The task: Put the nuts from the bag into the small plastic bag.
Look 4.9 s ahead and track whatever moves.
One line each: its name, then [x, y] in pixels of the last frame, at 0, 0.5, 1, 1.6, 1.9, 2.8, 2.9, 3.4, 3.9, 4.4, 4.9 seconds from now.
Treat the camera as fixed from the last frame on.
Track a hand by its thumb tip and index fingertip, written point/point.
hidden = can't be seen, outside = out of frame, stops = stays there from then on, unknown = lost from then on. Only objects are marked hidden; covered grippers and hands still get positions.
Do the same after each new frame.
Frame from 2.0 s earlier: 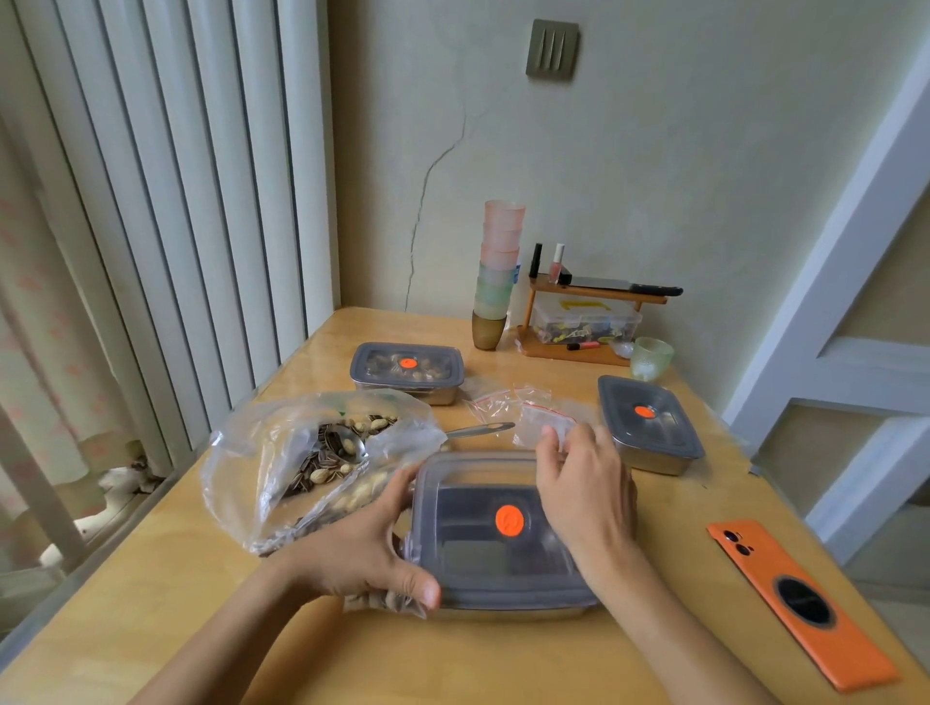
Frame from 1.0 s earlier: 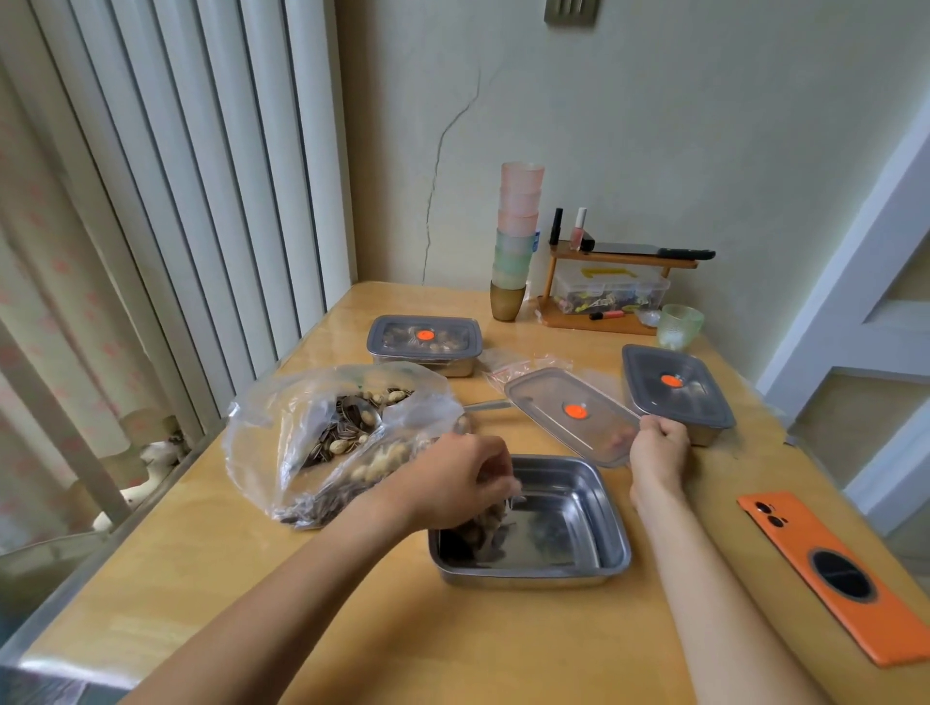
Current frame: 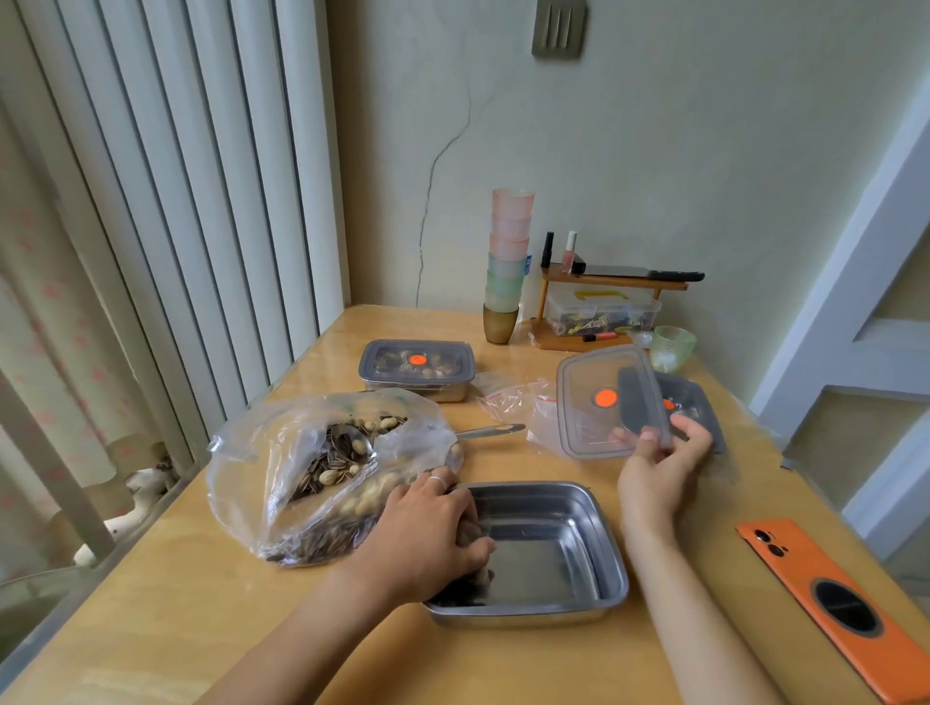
translucent lid with orange valve: [607, 400] [653, 399] [660, 401] stops
small zip bag packed with nuts: [468, 567] [461, 571] [459, 548] stops
small clear zip bag with red seal: [511, 400] [511, 400] [511, 400] [511, 400] [511, 400] [385, 422] [381, 430] [371, 439] [370, 441] [375, 444] [363, 440]
left hand: [497, 535]/[473, 515] [498, 531]/[477, 514] [399, 433]/[402, 444] [407, 455]/[407, 487] [405, 453]/[406, 486] [363, 432]/[372, 436] [367, 427]/[382, 431] [348, 416]/[360, 427] [362, 430]/[338, 429] [353, 429]/[361, 462] [355, 432]/[366, 460]
right hand: [651, 438]/[671, 418] [672, 430]/[647, 407] [579, 419]/[562, 416] [562, 414]/[551, 417] [573, 402]/[556, 401] [438, 401]/[397, 393] [428, 388]/[383, 370] [367, 426]/[376, 430] [380, 430]/[385, 434] [381, 431]/[378, 435] [373, 433]/[370, 441]

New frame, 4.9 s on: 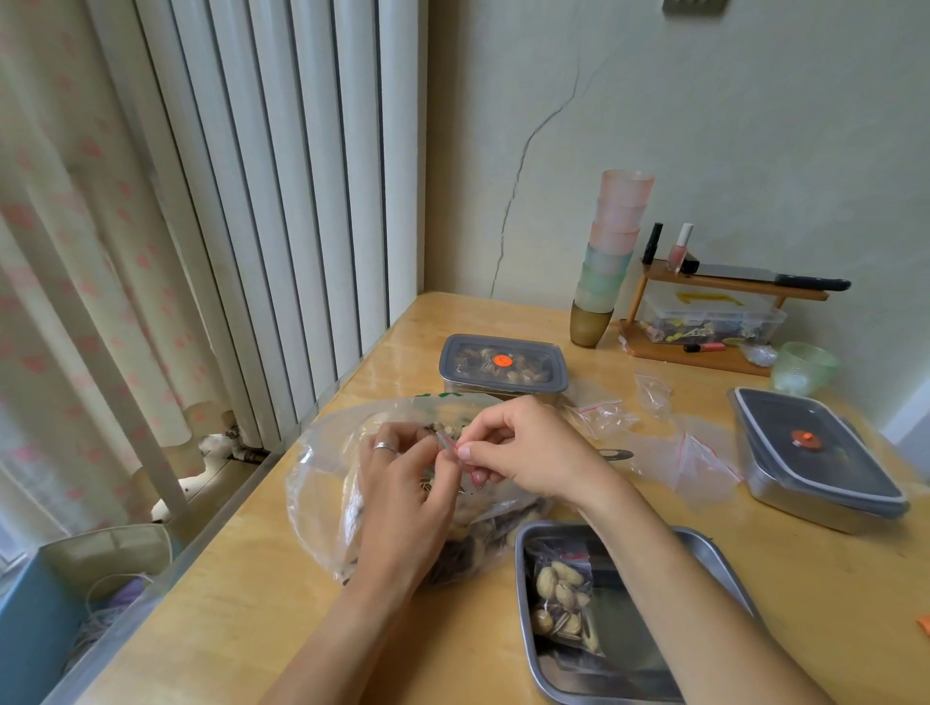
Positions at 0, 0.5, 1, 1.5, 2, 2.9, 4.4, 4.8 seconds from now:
small clear zip bag with red seal: [450, 454] [456, 454] [456, 458] [455, 458] [443, 463] [443, 474] [428, 460] [418, 456]
long metal spoon: [610, 455] [610, 455] [610, 455] [610, 455] [610, 455] [610, 455] hidden [559, 467]
left hand: [448, 448]/[459, 482] [449, 449]/[463, 477] [451, 447]/[445, 483] [441, 453]/[424, 493] [427, 442]/[415, 489] [470, 475]/[462, 443] [448, 465]/[435, 451] [443, 463]/[428, 450]
right hand: [466, 449]/[462, 459] [463, 447]/[464, 452] [464, 443]/[467, 451] [473, 436]/[462, 424] [467, 450]/[433, 446] [446, 471]/[427, 455] [496, 428]/[458, 431] [602, 488]/[600, 473]

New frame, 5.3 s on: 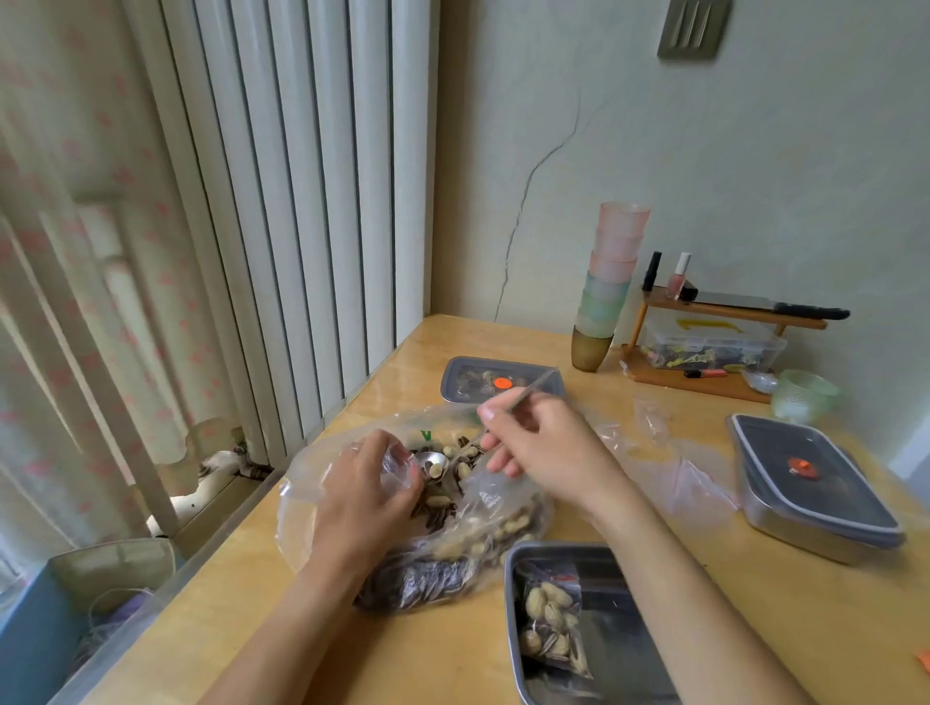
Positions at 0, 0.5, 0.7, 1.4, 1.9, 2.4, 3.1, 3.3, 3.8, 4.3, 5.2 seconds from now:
small clear zip bag with red seal: [397, 471] [381, 459] [382, 453] [388, 441] [422, 460] [408, 455] [432, 481] [423, 475] [436, 465] [441, 459] [446, 471]
long metal spoon: [491, 423] [521, 407] [504, 415] [464, 412] [517, 420] [520, 426] [528, 430] [524, 422] [544, 411] [541, 408] [513, 397]
large clear bag of nuts and seeds: [418, 507] [416, 503] [416, 501] [418, 497] [446, 496] [445, 498] [420, 500] [417, 498] [419, 495] stops
left hand: [418, 462]/[402, 463] [370, 457]/[365, 453] [388, 443]/[370, 441] [399, 429]/[386, 436] [441, 451]/[434, 445] [433, 439]/[409, 451] [459, 493]/[431, 462] [447, 479]/[413, 455] [457, 480]/[423, 444] [469, 476]/[435, 444] [476, 472]/[445, 459]
right hand: [490, 407]/[484, 419] [531, 376]/[525, 404] [501, 392]/[503, 416] [453, 421]/[460, 410] [527, 397]/[512, 426] [532, 416]/[510, 425] [557, 388]/[534, 420] [561, 378]/[538, 406] [592, 373]/[563, 399] [587, 370]/[560, 398] [534, 357]/[524, 394]

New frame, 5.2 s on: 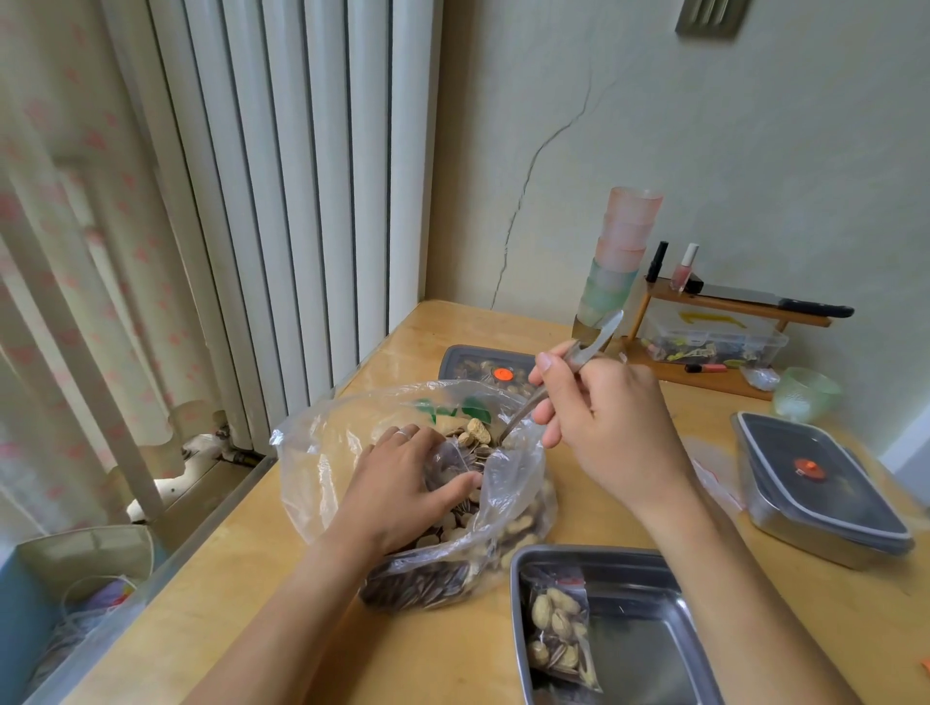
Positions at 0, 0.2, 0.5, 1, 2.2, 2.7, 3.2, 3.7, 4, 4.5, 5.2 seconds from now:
small clear zip bag with red seal: [446, 468] [445, 466] [449, 462] [444, 454] [441, 448] [423, 437] [396, 451] [390, 441] [398, 441] [414, 447] [423, 454]
long metal spoon: [535, 397] [533, 393] [524, 389] [514, 389] [520, 377] [552, 370] [525, 403] [519, 409] [529, 409] [539, 420] [556, 400]
left hand: [479, 471]/[444, 455] [480, 471]/[441, 463] [485, 466]/[436, 470] [478, 445]/[435, 455] [473, 436]/[448, 425] [449, 420]/[428, 429] [404, 449]/[380, 443] [406, 427]/[384, 430] [416, 429]/[398, 434] [434, 433]/[419, 433] [439, 450]/[415, 441]
right hand: [551, 351]/[537, 391] [549, 348]/[538, 390] [534, 350]/[525, 377] [524, 356]/[516, 365] [536, 352]/[528, 364] [578, 334]/[560, 366] [529, 376]/[525, 406] [519, 384]/[515, 411] [529, 379]/[539, 420] [566, 391]/[544, 421] [615, 362]/[576, 386]

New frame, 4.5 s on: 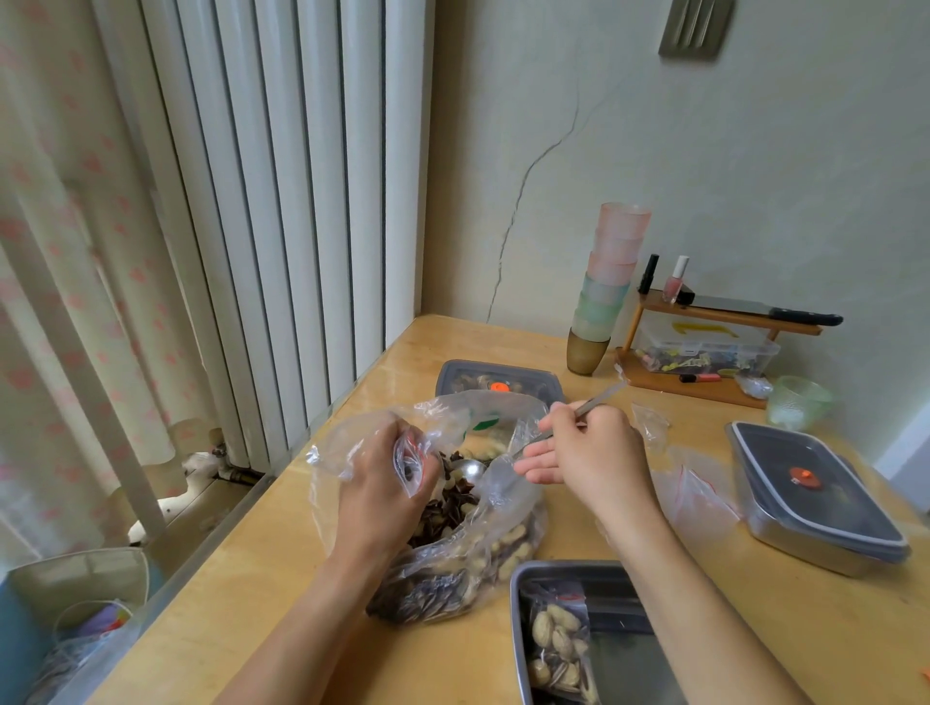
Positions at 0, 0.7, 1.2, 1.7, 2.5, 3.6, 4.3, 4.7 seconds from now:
small clear zip bag with red seal: [411, 464] [421, 471] [436, 482] [437, 491] [438, 475] [442, 469] [439, 477] [432, 470]
long metal spoon: [535, 435] [552, 414] [551, 410] [537, 412] [514, 399] [512, 391] [502, 411] [553, 426]
large clear bag of nuts and seeds: [433, 504] [422, 500] [412, 509] stops
left hand: [432, 449]/[416, 450] [436, 466]/[413, 458] [470, 499]/[429, 464] [473, 500]/[437, 477] [473, 471]/[446, 458] [470, 460]/[446, 448] [470, 459]/[446, 451] [461, 456]/[430, 445]
right hand: [562, 406]/[540, 435] [609, 376]/[571, 400] [589, 360]/[560, 397] [569, 358]/[544, 398] [527, 366]/[516, 382] [527, 363]/[519, 377] [514, 376]/[503, 388] [581, 387]/[554, 420]

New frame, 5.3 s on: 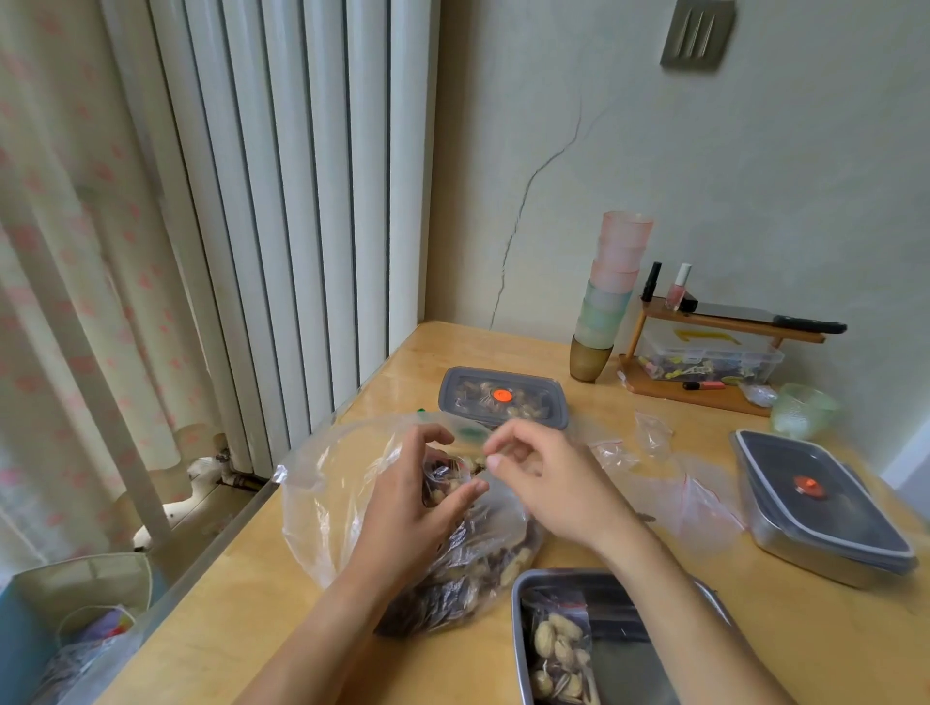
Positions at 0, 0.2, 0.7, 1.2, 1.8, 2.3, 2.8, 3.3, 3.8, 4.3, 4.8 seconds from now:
small clear zip bag with red seal: [445, 480] [445, 484] [452, 491] [457, 475] [454, 503] [460, 487] [459, 483] [460, 490] [451, 490] stops
left hand: [484, 478]/[453, 444] [479, 485]/[456, 452] [414, 440]/[423, 436] [397, 430]/[419, 440] [401, 431]/[426, 443] [455, 456]/[456, 437] [459, 460]/[460, 461] [465, 463]/[477, 460] [465, 459]/[477, 471] [462, 458]/[483, 457] [468, 457]/[479, 458]
right hand: [493, 450]/[486, 456] [462, 484]/[462, 487] [482, 480]/[485, 490] [491, 450]/[491, 461] [483, 491]/[483, 502] [494, 466]/[494, 474] [491, 447]/[492, 431] [484, 460]/[483, 460] [478, 469]/[473, 469] [482, 462]/[476, 462] [487, 456]/[482, 461]

